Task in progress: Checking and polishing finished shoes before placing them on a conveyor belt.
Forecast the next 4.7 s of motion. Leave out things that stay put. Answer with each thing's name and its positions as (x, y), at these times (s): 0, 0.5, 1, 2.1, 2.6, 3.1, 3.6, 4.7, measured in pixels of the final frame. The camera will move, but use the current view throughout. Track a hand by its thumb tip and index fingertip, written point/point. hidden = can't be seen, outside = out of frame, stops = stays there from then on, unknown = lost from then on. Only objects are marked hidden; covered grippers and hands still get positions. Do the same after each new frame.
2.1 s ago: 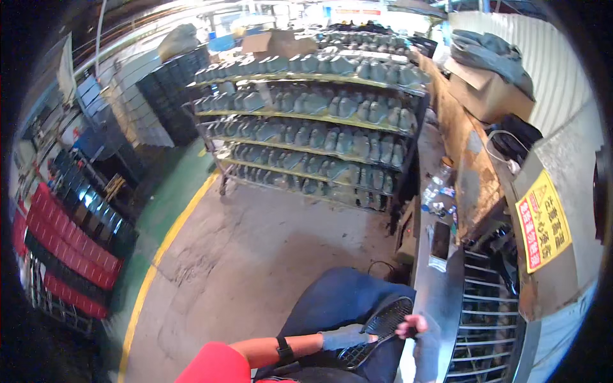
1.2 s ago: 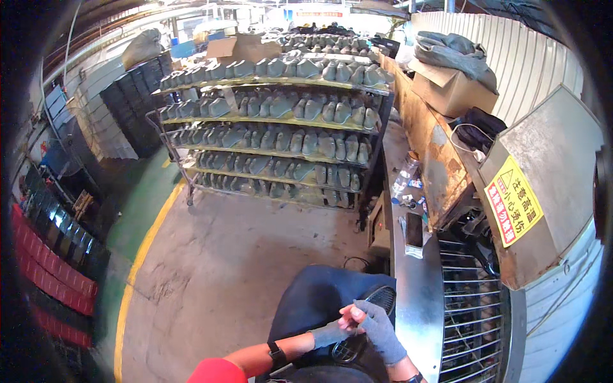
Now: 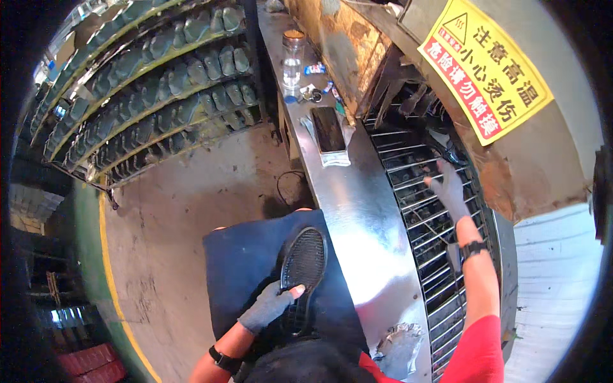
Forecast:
black rubber shoe sole: (302, 276) (296, 279) (301, 272) (304, 281) (292, 283) (273, 284) (253, 301) (244, 302)
glossy black loafer on green last: (445, 146) (422, 131) (438, 198) (271, 350) (308, 352) outside (258, 330) (265, 331)
left hand: (302, 289)/(302, 292) (298, 289)/(298, 290) (302, 285)/(300, 288) (262, 291)/(287, 252) (298, 250)/(297, 236) (252, 230)/(285, 220) (237, 248)/(276, 234) (269, 332)/(258, 271)
right hand: (426, 180)/(440, 160) (415, 142)/(419, 124) (432, 206)/(446, 196) (332, 309)/(314, 291) (370, 266)/(329, 274) (394, 265)/(331, 279) (317, 293)/(287, 296) (301, 310)/(279, 313)

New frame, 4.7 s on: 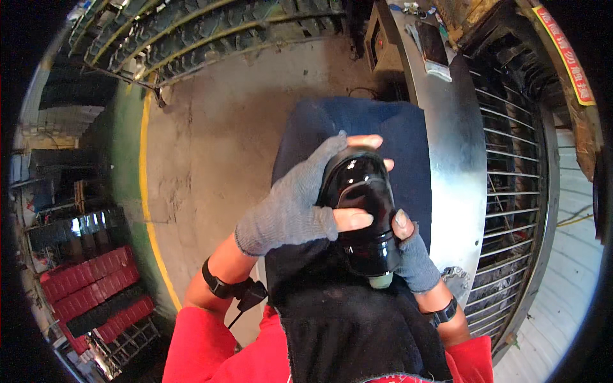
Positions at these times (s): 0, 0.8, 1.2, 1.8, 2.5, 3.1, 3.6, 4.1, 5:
black rubber shoe sole: (328, 182) (380, 197) (389, 191) (378, 211) (359, 284) (373, 252) (379, 218) (384, 220) (380, 177)
glossy black loafer on green last: (364, 215) (415, 213) (413, 209) (401, 232) (389, 293) (417, 223) (341, 217) (346, 222) (347, 212)
left hand: (363, 221)/(366, 139) (403, 185)/(398, 140) (402, 180)/(398, 160) (391, 240)/(383, 184) (384, 232)/(380, 244) (353, 174)/(366, 161) (292, 149)/(350, 152) (301, 153)/(355, 160) (296, 178)/(353, 165)
right hand: (396, 207)/(356, 211) (414, 231)/(418, 179) (400, 231)/(415, 175) (375, 257)/(399, 197) (364, 323)/(393, 260) (469, 180)/(397, 185) (378, 293)/(379, 266) (373, 242)/(380, 239) (341, 241)/(391, 151)

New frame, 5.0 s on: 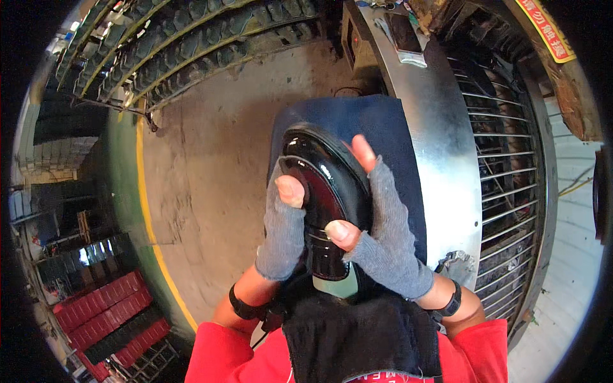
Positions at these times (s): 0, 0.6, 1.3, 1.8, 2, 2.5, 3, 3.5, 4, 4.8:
black rubber shoe sole: (356, 168) (330, 145) (308, 232) (328, 254) (320, 235) (330, 136) (312, 146) (368, 136) (370, 153) (338, 146)
glossy black loafer on green last: (329, 206) (349, 213) (352, 216) (359, 209) (350, 199) (356, 135) (344, 131) (315, 134) (321, 135) (384, 136)
left hand: (273, 179)/(333, 161) (334, 203)/(315, 165) (341, 94)/(373, 122) (341, 164)/(336, 131) (352, 141)/(338, 106) (335, 160)/(336, 146) (338, 167)/(317, 133) (339, 227)/(304, 148) (332, 183)/(354, 148) (349, 183)/(326, 114)
right hand: (325, 234)/(364, 141) (353, 219)/(354, 150) (388, 166)/(354, 169) (379, 230)/(368, 208) (378, 201)/(367, 185) (375, 152)/(357, 147) (397, 161)/(370, 132) (382, 180)/(361, 140) (393, 163)/(365, 145) (434, 115)/(383, 104)

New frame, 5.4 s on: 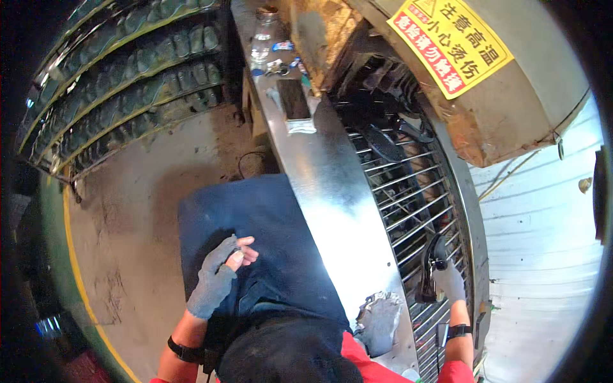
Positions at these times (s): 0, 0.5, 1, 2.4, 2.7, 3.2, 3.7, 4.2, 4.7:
black rubber shoe sole: (425, 272) hidden hidden hidden hidden (420, 300) stops
glossy black loafer on green last: (436, 263) hidden hidden (427, 303) stops
black rubber shoe sole: (383, 144) (383, 144) (326, 203) (275, 247) (270, 252) (267, 230) (263, 257) (231, 246) (229, 256)
glossy black loafer on green last: (414, 126) (414, 126) (414, 126) (414, 126) (398, 194) (262, 284) (307, 266) (262, 277) (256, 271)
left hand: (242, 253)/(254, 241) (245, 250)/(254, 239) (327, 253)/(320, 214) (270, 249)/(277, 248) (257, 247)/(253, 234) (214, 219)/(250, 194) (260, 205)/(256, 188) (200, 196)/(245, 179) (205, 202)/(251, 183)
right hand: (438, 270)/(446, 259) (368, 161)/(373, 156) (368, 151)/(351, 174) (415, 196)/(428, 179) (408, 209)/(401, 206) (304, 278)/(286, 259) (347, 246)/(307, 249) (306, 245)/(263, 260) (301, 245)/(267, 251)

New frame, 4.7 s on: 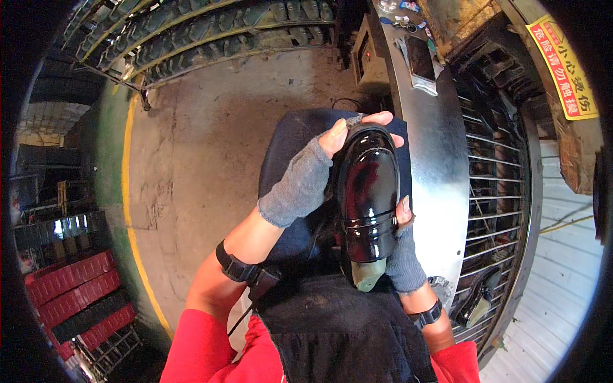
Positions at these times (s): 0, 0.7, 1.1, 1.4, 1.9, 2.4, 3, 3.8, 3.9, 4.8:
black rubber shoe sole: (339, 182) (321, 185) (370, 178) (392, 190) (374, 196) (368, 200) (351, 282) (338, 256) (336, 247) (370, 217)
glossy black loafer on green last: (369, 206) (374, 224) (366, 237) (432, 234) (411, 224) (409, 221) (405, 283) (371, 260) (370, 250) (329, 222)
left hand: (339, 113)/(385, 113) (365, 235)/(365, 148) (317, 269)/(286, 130) (373, 236)/(378, 165) (380, 191)/(383, 175) (380, 214)/(375, 178) (365, 214)/(375, 221) (351, 176)/(374, 198) (344, 164)/(369, 191) (279, 164)/(330, 168)
right hand: (405, 196)/(363, 192) (393, 210)/(354, 204) (410, 237)/(370, 228) (431, 223)/(431, 177) (384, 239)/(399, 187) (372, 245)/(394, 191) (351, 316)/(375, 255) (421, 272)/(375, 221) (433, 241)/(374, 209) (408, 222)/(396, 225)

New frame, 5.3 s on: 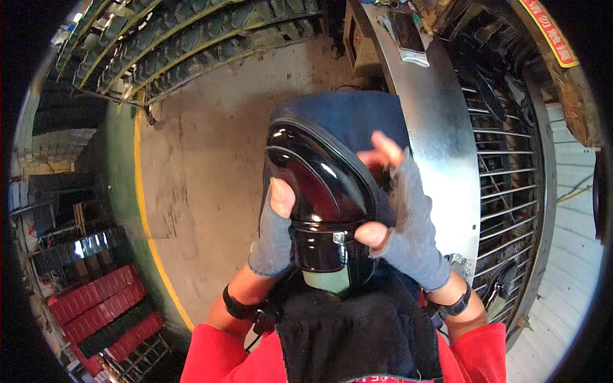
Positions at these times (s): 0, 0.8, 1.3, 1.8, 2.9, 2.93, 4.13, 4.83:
black rubber shoe sole: (362, 177) (322, 166) (331, 220) (329, 222) (370, 111) (371, 113) (330, 126) (497, 251)
glossy black loafer on green last: (324, 206) (354, 194) (362, 212) (360, 198) (315, 108) (316, 110) (372, 120) (510, 243)
left hand: (268, 177)/(332, 155) (322, 219)/(312, 135) (342, 92)/(353, 127) (359, 122)/(326, 72) (307, 143)/(358, 120) (309, 150)/(361, 123) (322, 172)/(311, 101) (332, 173)/(346, 164)
right hand: (355, 227)/(379, 142) (385, 182)/(349, 164) (381, 170)/(339, 190) (377, 187)/(364, 180) (386, 159)/(360, 133) (387, 163)/(363, 135) (419, 109)/(372, 95) (505, 258)/(513, 247)

